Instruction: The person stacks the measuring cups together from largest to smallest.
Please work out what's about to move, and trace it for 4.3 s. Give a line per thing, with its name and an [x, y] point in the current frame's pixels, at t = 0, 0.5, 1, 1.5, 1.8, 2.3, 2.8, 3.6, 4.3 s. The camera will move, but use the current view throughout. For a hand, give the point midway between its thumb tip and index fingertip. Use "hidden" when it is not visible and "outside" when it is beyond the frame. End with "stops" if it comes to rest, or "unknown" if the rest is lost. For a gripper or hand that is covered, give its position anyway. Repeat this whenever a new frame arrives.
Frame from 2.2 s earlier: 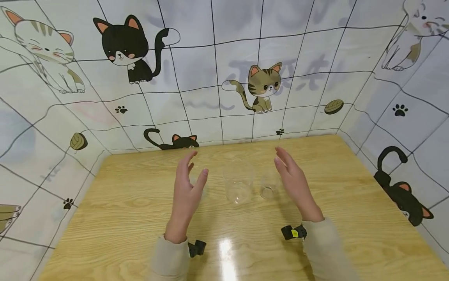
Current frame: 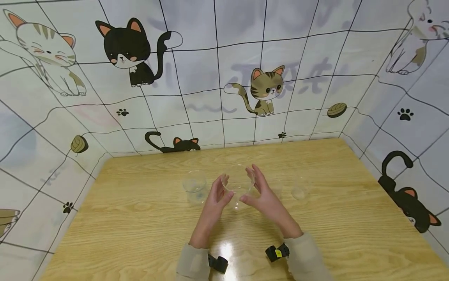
left hand: [231, 183] [229, 185] [231, 187] [231, 187] [231, 188] [231, 188] [223, 190] [201, 199] [188, 191]
right hand: [250, 180] [246, 182] [244, 184] [243, 186] stops

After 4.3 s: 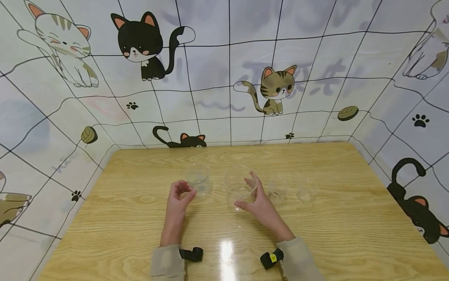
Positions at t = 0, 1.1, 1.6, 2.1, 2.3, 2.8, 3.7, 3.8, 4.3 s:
left hand: [194, 187] [200, 177] [203, 173] [203, 173] [204, 174] [203, 176] [207, 177] stops

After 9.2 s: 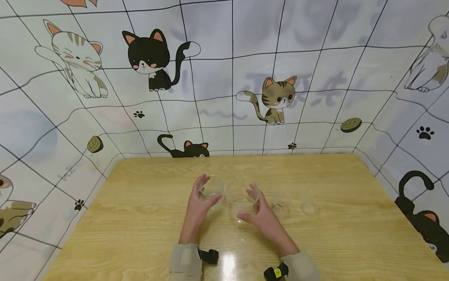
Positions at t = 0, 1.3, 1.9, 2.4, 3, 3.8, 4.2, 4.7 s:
medium clear measuring cup: [212, 191] [209, 190] [210, 185] [209, 181] [213, 177] [222, 179] [227, 181] [227, 180]
left hand: [215, 185] [208, 181] [209, 177] [208, 173] [211, 172] [221, 172] [226, 173] [226, 171]

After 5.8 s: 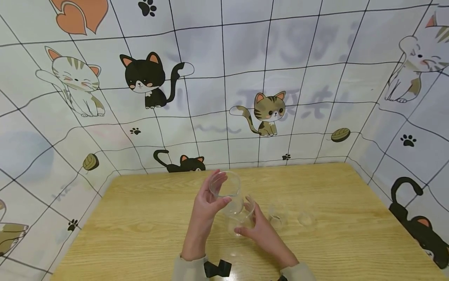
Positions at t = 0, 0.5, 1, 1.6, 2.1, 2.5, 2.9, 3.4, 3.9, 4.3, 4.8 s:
medium clear measuring cup: [227, 191] [228, 192] [230, 193] [231, 193] [232, 194] [230, 193] [232, 194] [232, 196] [234, 200] [235, 202] [235, 205]
left hand: [227, 184] [227, 185] [228, 185] [230, 185] [228, 185] [226, 186] [228, 186] [228, 187] [230, 191] [231, 193] [234, 198]

